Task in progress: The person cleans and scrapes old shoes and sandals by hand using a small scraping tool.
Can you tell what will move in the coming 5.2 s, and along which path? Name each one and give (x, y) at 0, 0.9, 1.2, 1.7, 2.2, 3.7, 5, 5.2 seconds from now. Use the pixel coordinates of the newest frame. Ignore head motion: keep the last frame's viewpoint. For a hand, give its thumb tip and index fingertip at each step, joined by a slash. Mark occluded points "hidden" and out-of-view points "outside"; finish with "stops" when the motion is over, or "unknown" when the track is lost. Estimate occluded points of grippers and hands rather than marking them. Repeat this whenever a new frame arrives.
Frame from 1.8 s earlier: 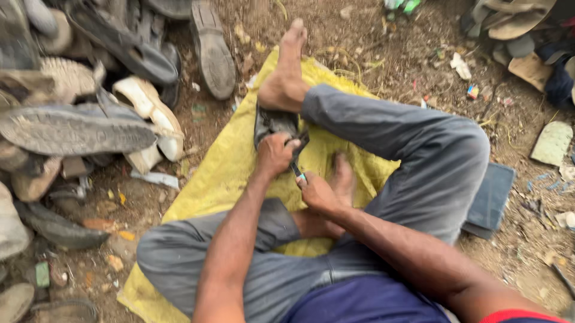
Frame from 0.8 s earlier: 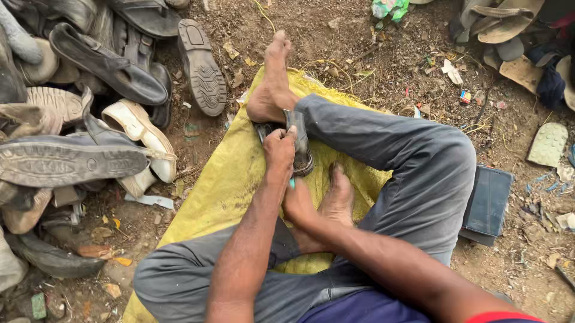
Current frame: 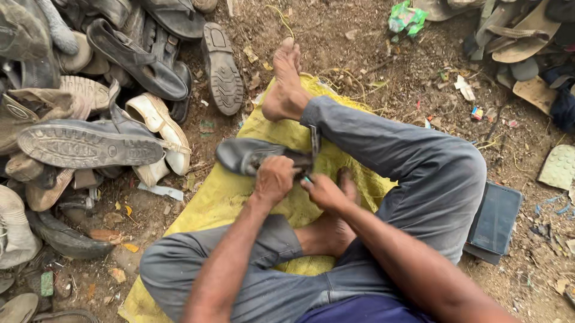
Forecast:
knife with teal handle: (307, 179) (276, 201) (302, 175) (281, 160) (267, 159) (287, 178) (284, 188) (274, 189)
black shoe with stitched sole: (261, 158) (228, 168) (249, 169) (253, 169) (255, 171) (250, 155) (249, 161) (252, 164)
left hand: (296, 168)/(290, 170) (232, 143)/(237, 156) (280, 144)/(259, 145) (256, 153)/(253, 157) (254, 156)/(252, 154) (267, 147)/(249, 145) (214, 183)/(217, 187) (218, 182)/(209, 183)
right hand: (304, 183)/(311, 192) (274, 203)/(281, 205) (302, 179)/(308, 185) (281, 161)/(288, 170) (267, 163)/(275, 167) (286, 179)/(293, 186) (290, 199)/(287, 199) (280, 199)/(274, 186)

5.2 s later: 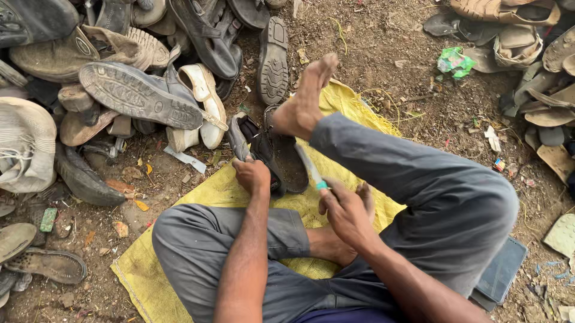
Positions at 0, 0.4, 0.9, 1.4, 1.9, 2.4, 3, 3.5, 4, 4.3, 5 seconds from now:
knife with teal handle: (317, 179) (281, 135) (281, 142) (281, 171) (278, 180) (319, 158) (328, 195) (328, 201) (321, 184) (337, 186) (344, 179)
black shoe with stitched sole: (286, 154) (288, 150) (284, 130) (287, 131) (290, 132) (294, 139) stops
black leather shoe upper: (252, 153) (253, 150) (254, 150) (241, 161) (242, 168) (267, 147) (271, 142) (272, 144) (276, 148) (254, 151) hidden
left hand: (250, 161)/(240, 161) (261, 149)/(238, 163) (256, 149)/(240, 158) (245, 161)/(231, 170) (251, 175)/(238, 186) (279, 165)/(260, 159) (283, 167)/(265, 154) (284, 169)/(266, 155) (300, 183)/(285, 155) (255, 172)/(249, 176) (369, 115)/(361, 90)
right hand: (322, 189)/(317, 176) (290, 149)/(279, 132) (287, 156)/(283, 141) (299, 183)/(286, 167) (299, 187)/(287, 180) (330, 171)/(321, 159) (332, 202)/(329, 192) (333, 208)/(328, 205) (325, 187)/(319, 182) (343, 192)/(337, 186) (343, 183)/(338, 176)

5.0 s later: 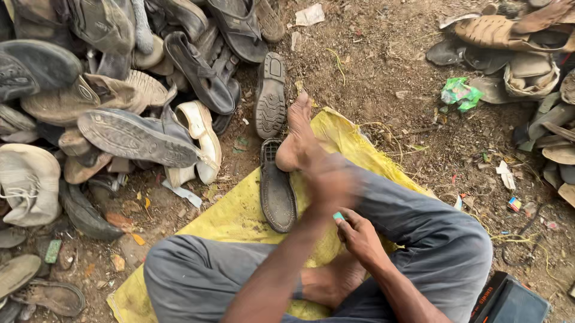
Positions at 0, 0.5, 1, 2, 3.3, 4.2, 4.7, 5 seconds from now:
knife with teal handle: (339, 217) (337, 214) (316, 214) (327, 206) (282, 195) (286, 203) (280, 209) (280, 230)
black shoe with stitched sole: (278, 186) (251, 206) hidden hidden hidden hidden hidden hidden
dusty dark lace-up shoe: hidden hidden hidden (280, 211) (271, 178) (272, 170) (275, 176) (278, 178)
left hand: (356, 161)/(348, 135) (241, 234)/(240, 221) (270, 138)/(244, 130) (260, 202)/(262, 192) (269, 195)/(260, 197) (269, 193)/(263, 193) (268, 195)/(264, 192) (275, 199)/(271, 196)
right hand: (337, 222)/(334, 213) (343, 226)/(340, 215) (321, 225)/(316, 216) (331, 217)/(328, 207) (288, 202)/(295, 203) (294, 216)/(298, 216) (283, 212)/(285, 216) (282, 236)/(285, 240)

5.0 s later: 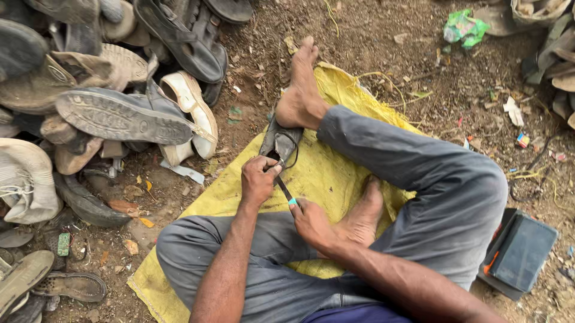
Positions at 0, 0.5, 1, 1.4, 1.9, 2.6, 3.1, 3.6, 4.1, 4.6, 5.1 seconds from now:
knife with teal handle: (289, 196) (317, 192) (322, 200) (325, 205) (334, 209) (332, 185) (335, 186) (355, 171) (328, 158) (314, 161) (308, 150)
dusty dark lace-up shoe: (280, 144) (305, 143) (312, 145) (321, 148) (330, 151) (272, 177) (284, 180) (292, 178) (292, 180) (282, 182) (283, 183)
left hand: (280, 166)/(276, 164) (320, 169)/(319, 168) (330, 166)/(330, 161) (332, 156)/(333, 151) (322, 170)/(331, 157) (301, 172)/(304, 165) (281, 176)/(289, 172) (301, 172)/(299, 166) (299, 161)/(295, 154) (313, 173)/(287, 142) (307, 189)/(280, 160)
right hand: (292, 202)/(295, 207) (316, 198)/(319, 207) (325, 210)/(326, 210) (325, 214)/(330, 214) (332, 216)/(335, 223) (333, 192)/(337, 193) (337, 195)/(342, 200) (354, 181)/(358, 185) (323, 173)/(330, 154) (320, 163)/(322, 149) (322, 148)/(314, 146)

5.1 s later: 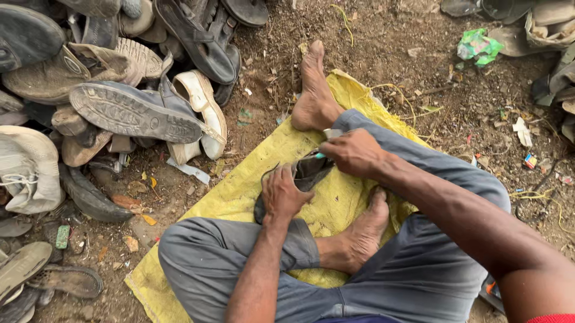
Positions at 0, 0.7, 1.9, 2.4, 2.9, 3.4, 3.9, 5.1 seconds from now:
knife with teal handle: (319, 155) (380, 145) (327, 158) (319, 172) (306, 174) (308, 177) (308, 178) (310, 190)
dusty dark lace-up shoe: (289, 186) (291, 173) (284, 179) (284, 179) (283, 176) (286, 177) (287, 179) (284, 160)
left hand: (312, 193)/(288, 163) (322, 153)/(314, 152) (310, 156)/(302, 159) (310, 155)/(301, 158) (299, 144)/(293, 148) (284, 141)/(285, 142) (275, 145)/(277, 142) (300, 154)/(275, 142)
right hand: (333, 155)/(325, 152) (386, 162)/(382, 164) (331, 161)/(327, 154) (322, 175)/(321, 171) (309, 179)/(307, 177) (314, 185)/(312, 177) (314, 186)/(311, 180) (313, 194)/(312, 187)

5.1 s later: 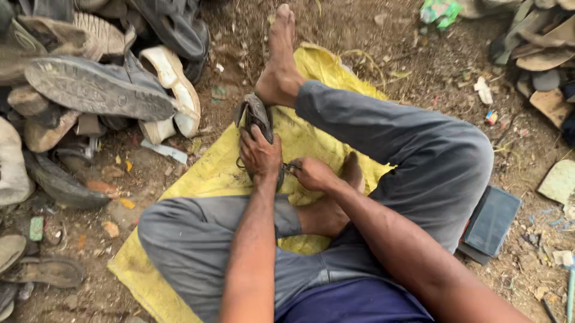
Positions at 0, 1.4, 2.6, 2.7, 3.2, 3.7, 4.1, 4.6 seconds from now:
knife with teal handle: (289, 167) (304, 180) (313, 169) (311, 168) (252, 111) (257, 124) (269, 135) (274, 156)
dusty dark lace-up shoe: (261, 139) (268, 131) (272, 130) (271, 135) (257, 134) (252, 139) (259, 136) (260, 143)
left hand: (276, 131)/(250, 121) (260, 111)/(247, 122) (259, 113)/(249, 114) (255, 119)/(248, 117) (241, 124)/(232, 128) (244, 136)/(228, 135) (243, 141)/(227, 142) (235, 162)/(225, 163)
right hand: (292, 170)/(290, 164) (303, 181)/(309, 186) (318, 181)/(318, 185) (315, 175)/(313, 171) (267, 123)/(257, 108) (272, 137)/(259, 121) (284, 153)/(271, 133) (292, 165)/(276, 152)

